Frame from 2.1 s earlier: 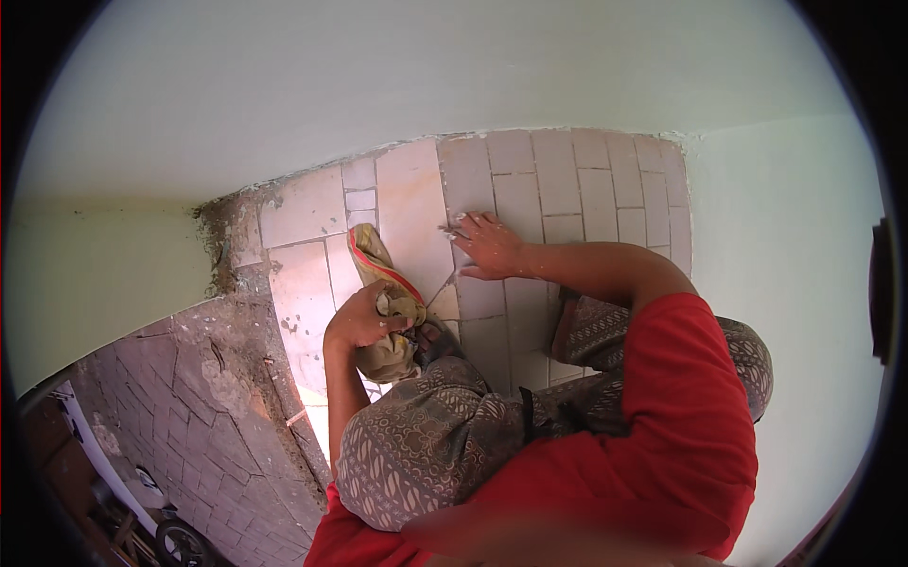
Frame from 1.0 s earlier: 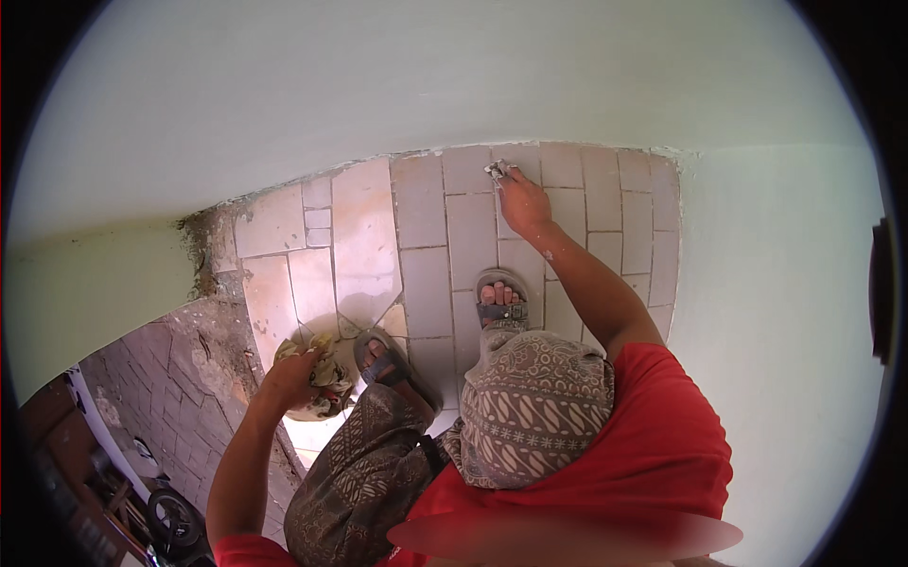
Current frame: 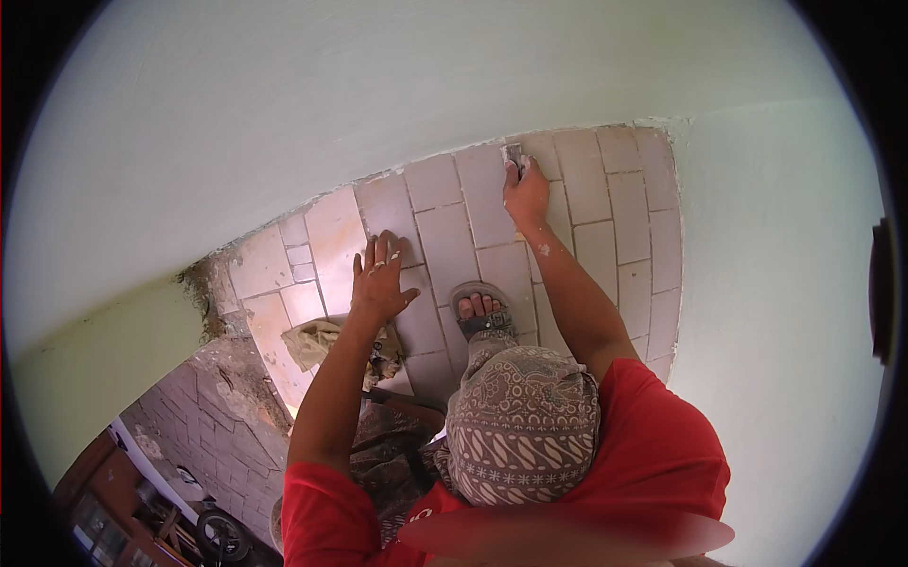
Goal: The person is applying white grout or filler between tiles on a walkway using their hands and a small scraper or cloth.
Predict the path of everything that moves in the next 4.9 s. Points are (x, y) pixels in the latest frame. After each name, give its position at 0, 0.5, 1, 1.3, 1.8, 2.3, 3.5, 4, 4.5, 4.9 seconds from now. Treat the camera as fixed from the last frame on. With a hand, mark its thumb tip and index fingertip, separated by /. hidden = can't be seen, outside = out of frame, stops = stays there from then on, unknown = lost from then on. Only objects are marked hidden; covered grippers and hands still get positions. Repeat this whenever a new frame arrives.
small scraper with yellow handle: (518, 164) (482, 170) (468, 173) (464, 172) (457, 173) (462, 169) (467, 170) (497, 174) (446, 202) (409, 202)
right hand: (507, 165)/(516, 166) (473, 162)/(483, 165) (461, 171)/(473, 170) (457, 170)/(470, 167) (453, 170)/(466, 167) (455, 166)/(467, 166) (456, 166)/(469, 167) (477, 170)/(490, 171) (438, 213)/(444, 195) (403, 208)/(404, 193)

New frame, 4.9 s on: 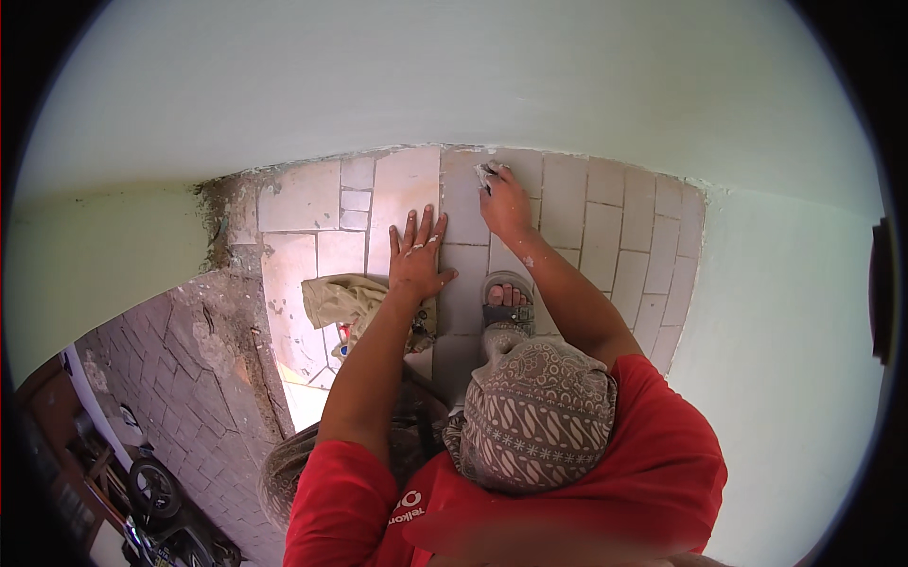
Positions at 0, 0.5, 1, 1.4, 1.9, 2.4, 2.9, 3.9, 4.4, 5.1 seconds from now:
small scraper with yellow handle: (487, 181) (487, 175) (487, 165) (501, 173) (505, 167) (505, 166) (507, 180) (506, 166) stops
right hand: (480, 185)/(483, 172) (481, 177)/(486, 169) (477, 172)/(484, 168) (492, 181)/(497, 171) (495, 169)/(495, 165) (500, 168)/(502, 163) (503, 173)/(517, 162) (497, 167)/(510, 158) (498, 165)/(509, 157) (494, 161)/(506, 168)

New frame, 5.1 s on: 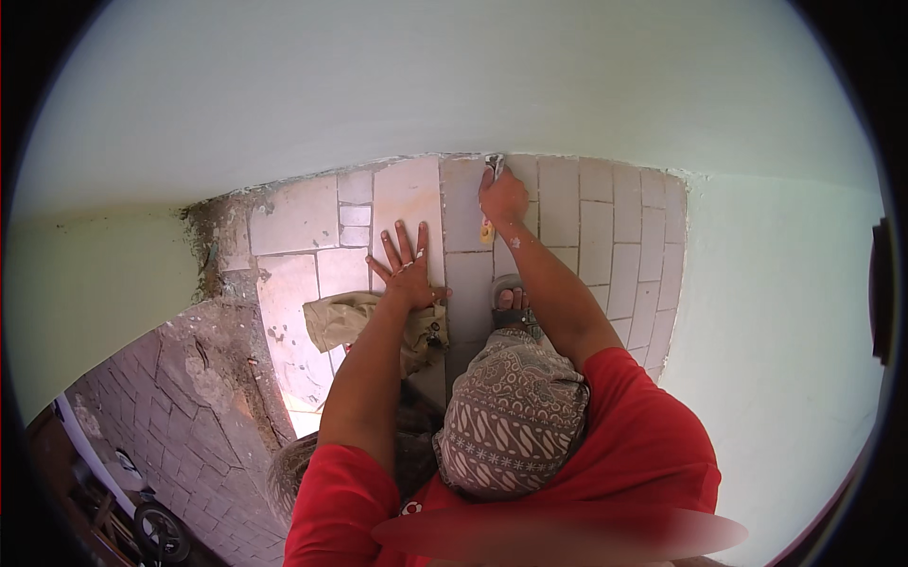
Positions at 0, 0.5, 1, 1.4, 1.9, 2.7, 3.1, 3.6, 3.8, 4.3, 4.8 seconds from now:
small scraper with yellow handle: (494, 174) (480, 179) (482, 178) (479, 178) (465, 178) (476, 176) (455, 177) (460, 175) (486, 177) (492, 175) (504, 200)
right hand: (483, 170)/(494, 177) (476, 176)/(488, 182) (479, 171)/(491, 179) (471, 175)/(483, 181) (468, 175)/(481, 182) (470, 176)/(483, 183) (453, 178)/(467, 182) (455, 176)/(469, 179) (471, 181)/(485, 186) (484, 176)/(496, 180) (495, 199)/(503, 198)

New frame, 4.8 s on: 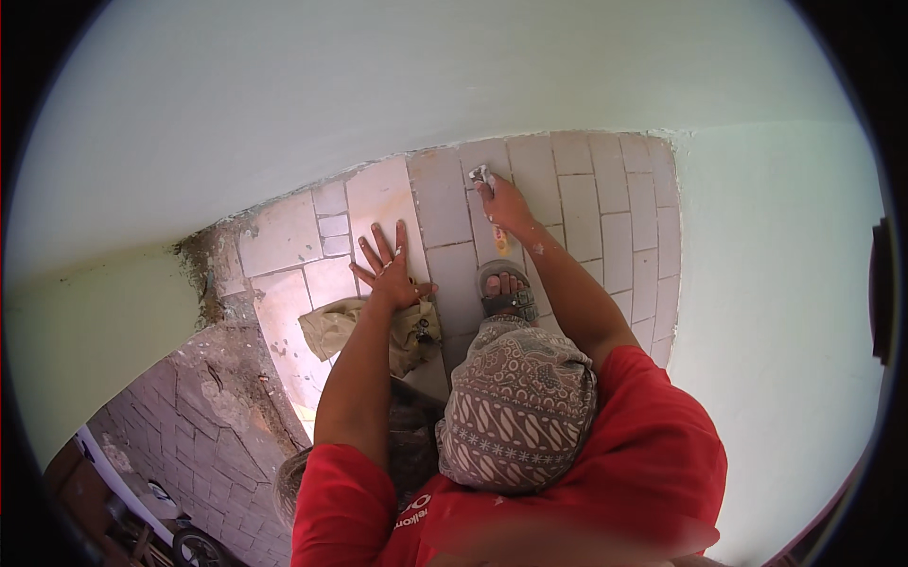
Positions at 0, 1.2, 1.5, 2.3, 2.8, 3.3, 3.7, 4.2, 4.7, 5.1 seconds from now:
small scraper with yellow handle: (485, 186) (515, 180) (508, 221) (500, 198) (537, 228) (549, 217) (473, 169) (468, 184) (449, 167) (443, 178)
left hand: (436, 295)/(398, 223) (454, 276)/(409, 207) unknown
right hand: (476, 186)/(485, 183) (504, 185)/(511, 175) (507, 228)/(512, 213) (500, 212)/(503, 202) (528, 239)/(532, 231) (542, 226)/(545, 214) (479, 186)/(475, 181) (471, 188)/(472, 189) (459, 184)/(453, 176) (445, 196)/(443, 193)

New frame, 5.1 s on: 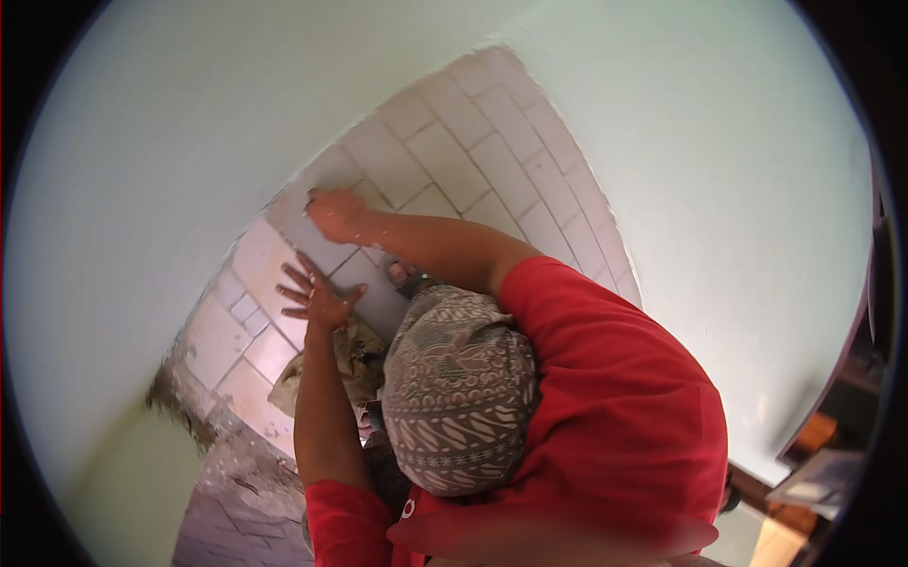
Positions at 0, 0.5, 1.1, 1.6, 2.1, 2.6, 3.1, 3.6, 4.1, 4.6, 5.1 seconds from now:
small scraper with yellow handle: (311, 207) (347, 236) (332, 222) (310, 196) (318, 237) (306, 212) (308, 213) (313, 217) (293, 198) (296, 181) (313, 193)
left hand: (363, 291)/(295, 257) (328, 280)/(265, 267) (355, 298)/(284, 276) unknown
right hand: (321, 221)/(318, 219) (379, 260)/(364, 243) (341, 226)/(337, 224) (322, 204)/(318, 199) (322, 242)/(318, 229) (306, 218)/(309, 202) (310, 223)/(311, 207) (314, 225)/(314, 209) (298, 208)/(297, 191) (301, 197)/(303, 179) (315, 203)/(311, 166)

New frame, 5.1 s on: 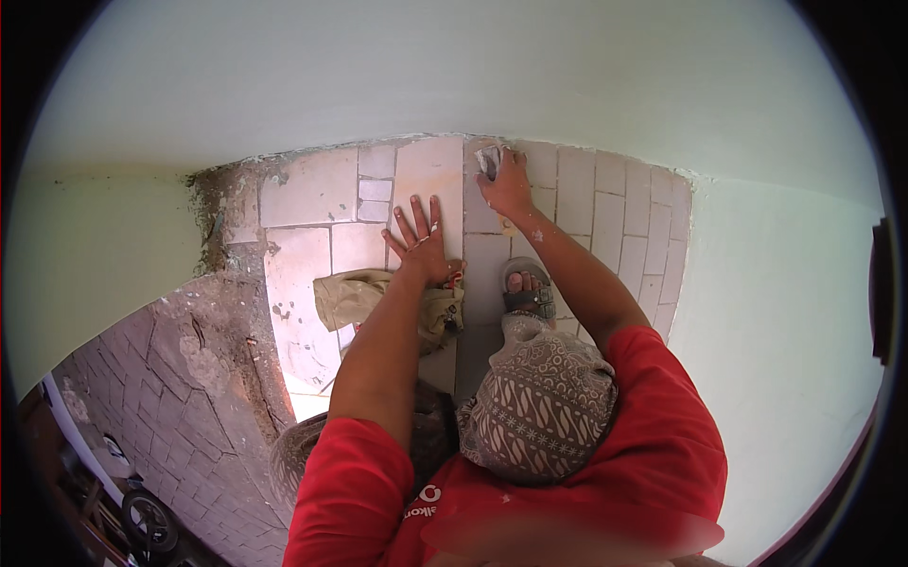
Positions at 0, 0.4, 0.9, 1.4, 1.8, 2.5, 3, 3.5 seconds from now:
small scraper with yellow handle: (490, 166) (489, 182) (476, 157) (500, 216) (517, 203) (508, 201) (511, 192) (513, 185)
left hand: (462, 270)/(429, 198) (460, 267)/(428, 198) (460, 270)/(427, 199) (457, 271)/(421, 200) (446, 278)/(417, 209) (445, 283)/(416, 211) stops
right hand: (485, 174)/(504, 147) (491, 189)/(488, 180) (478, 165)/(477, 159) (492, 235)/(491, 224) (517, 221)/(515, 218) (510, 212)/(510, 213) (512, 211)/(514, 210) (509, 200)/(512, 196)

